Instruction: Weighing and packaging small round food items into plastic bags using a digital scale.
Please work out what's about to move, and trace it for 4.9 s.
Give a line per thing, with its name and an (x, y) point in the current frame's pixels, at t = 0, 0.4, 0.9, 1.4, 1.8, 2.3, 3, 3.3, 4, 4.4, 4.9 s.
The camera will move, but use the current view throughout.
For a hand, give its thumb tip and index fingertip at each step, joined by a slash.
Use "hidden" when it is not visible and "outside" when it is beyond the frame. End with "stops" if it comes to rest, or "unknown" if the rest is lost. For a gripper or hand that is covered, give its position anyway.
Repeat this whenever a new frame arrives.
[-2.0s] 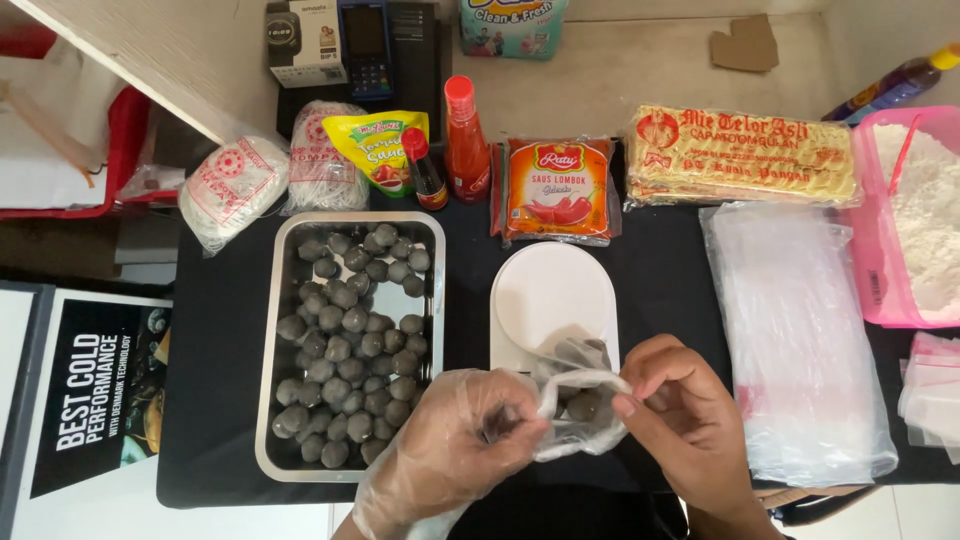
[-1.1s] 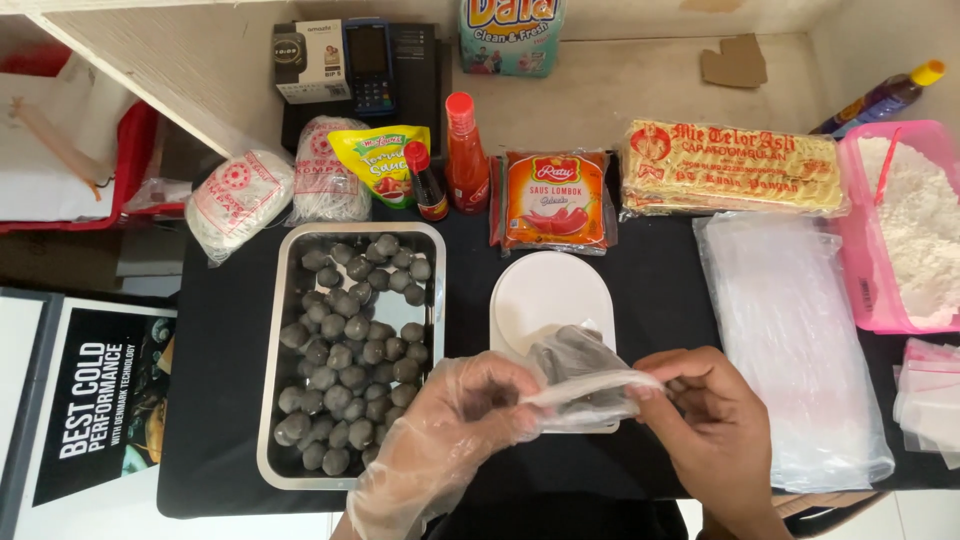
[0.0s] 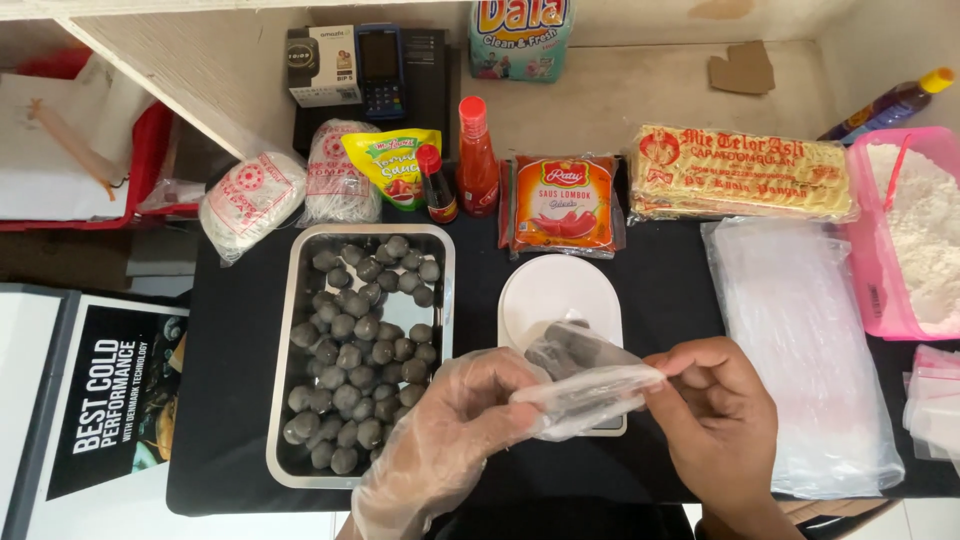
clear plastic bag of dark round balls: (582, 378) (589, 387) (582, 368) (593, 370) (603, 370) (593, 362) (599, 362) (609, 348) (563, 343) (568, 347) (571, 360)
left hand: (534, 405)/(536, 415) (541, 407)/(535, 399) (508, 377)/(517, 374) (548, 388)/(543, 385) (563, 380)/(557, 369) (546, 355)/(519, 389) (550, 380)/(492, 397) (573, 403)/(538, 346) (545, 318)/(571, 324) (550, 336)/(564, 368) (555, 342)/(564, 382)
right hand: (649, 378)/(664, 373) (651, 380)/(668, 376) (642, 385)/(642, 379) (667, 375)/(666, 368) (660, 370)/(685, 376) (655, 362)/(706, 406) (665, 355)/(702, 367) (671, 348)/(711, 358) (616, 362)/(650, 304) (633, 337)/(627, 331) (664, 349)/(651, 342)

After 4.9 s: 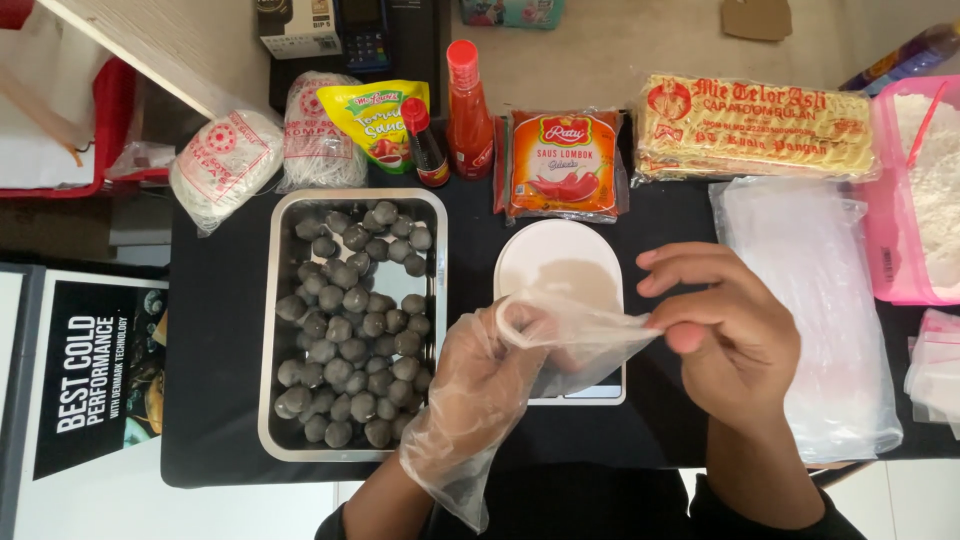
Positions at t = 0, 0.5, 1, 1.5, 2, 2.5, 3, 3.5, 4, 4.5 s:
clear plastic bag of dark round balls: (571, 339) (565, 343) (584, 344) (598, 380) (605, 426) (601, 406) (595, 385) (585, 358) (581, 351) (575, 354)
left hand: (554, 320)/(564, 362) (521, 327)/(504, 310) (498, 314)/(514, 311) (533, 364)/(534, 347) (495, 460)/(505, 467) (513, 440)/(524, 434) (519, 422)/(522, 429) (569, 412)/(563, 297) (540, 356)/(549, 370) (521, 354)/(539, 369)
right hand: (675, 328)/(659, 318) (610, 352)/(606, 346) (637, 347)/(647, 336) (677, 411)/(700, 411) (801, 484)/(751, 477) (718, 493)/(705, 438) (760, 462)/(688, 406) (693, 431)/(677, 394) (787, 375)/(696, 313) (739, 338)/(693, 336)

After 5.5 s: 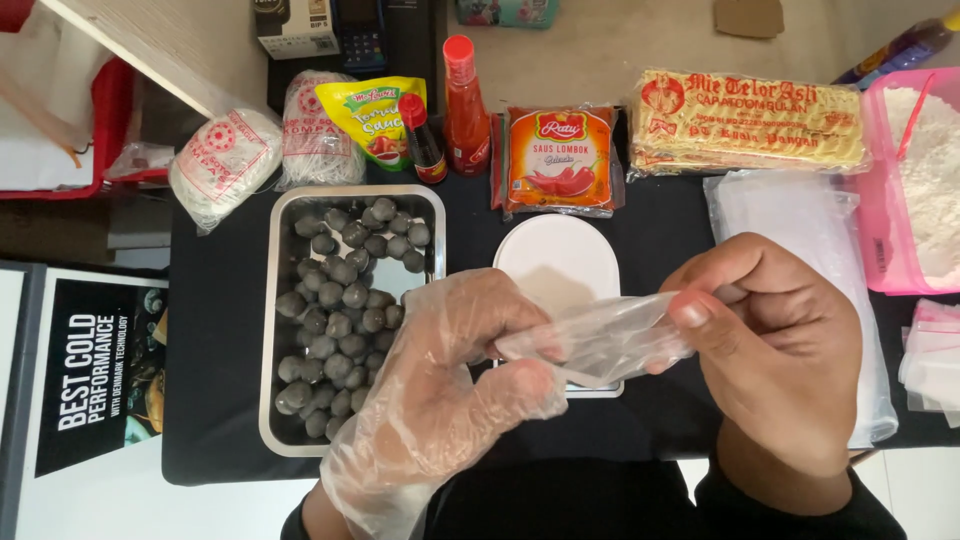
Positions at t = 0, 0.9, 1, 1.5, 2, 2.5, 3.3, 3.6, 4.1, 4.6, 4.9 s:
clear plastic bag of dark round balls: (597, 339) (598, 271) (599, 265) (590, 272) (586, 274) (582, 278) (593, 321) (565, 362) (570, 356) (564, 371) (551, 343)
left hand: (549, 357)/(544, 367) (567, 269)/(494, 308) (558, 279)/(511, 287) (542, 291)/(509, 247) (551, 323)/(522, 191) (556, 280)/(571, 257) (568, 383)/(589, 239) (581, 342)/(603, 289) (509, 350)/(548, 206) (583, 352)/(565, 337) (559, 339)/(555, 323)
right hand: (681, 301)/(686, 304) (670, 226)/(699, 230) (678, 215)/(704, 226) (687, 215)/(717, 215) (696, 212)/(717, 210) (728, 318)/(693, 180) (577, 326)/(547, 337) (536, 371)/(511, 359) (563, 370)/(557, 401) (557, 397)/(536, 411) (548, 349)/(527, 375)

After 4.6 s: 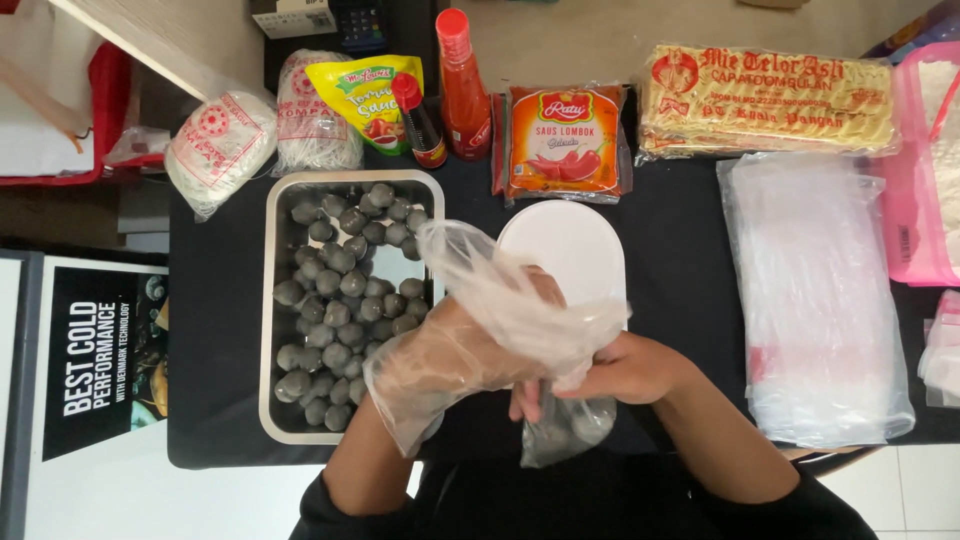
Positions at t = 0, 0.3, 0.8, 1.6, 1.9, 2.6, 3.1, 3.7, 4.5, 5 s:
clear plastic bag of dark round balls: (561, 368) (549, 338) (569, 368) (572, 363) (583, 385) (568, 342) (539, 347) (580, 305) (576, 281) (568, 284)
left hand: (580, 348)/(564, 332) (557, 334)/(553, 316) (577, 366)/(566, 364) (491, 283)/(470, 238) (533, 325)/(526, 328) (553, 296)/(574, 291) (518, 285)/(516, 298) (519, 317)/(572, 269) (541, 314)/(527, 244) (538, 300)/(568, 256)
right hand: (553, 394)/(532, 408) (545, 344)/(523, 371) (568, 371)/(544, 402) (588, 327)/(594, 364) (581, 335)/(590, 371) (559, 356)/(569, 354) (560, 372)/(566, 301) (578, 324)/(625, 283) (593, 328)/(583, 240) (591, 302)/(562, 235)

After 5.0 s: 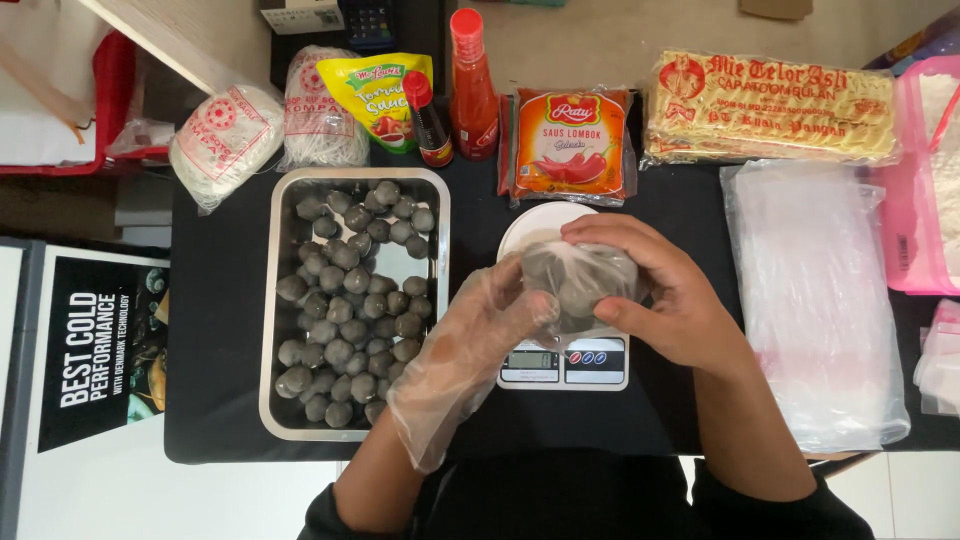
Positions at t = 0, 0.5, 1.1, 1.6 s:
clear plastic bag of dark round balls: (579, 285) (553, 265) (638, 284) (680, 196)
left hand: (551, 300)/(579, 258) (531, 293)/(517, 226) (579, 328)/(562, 258) (545, 326)/(536, 268)
right hand: (603, 303)/(574, 237) (644, 258)/(574, 266) (684, 292)/(658, 267) (725, 194)/(703, 211)

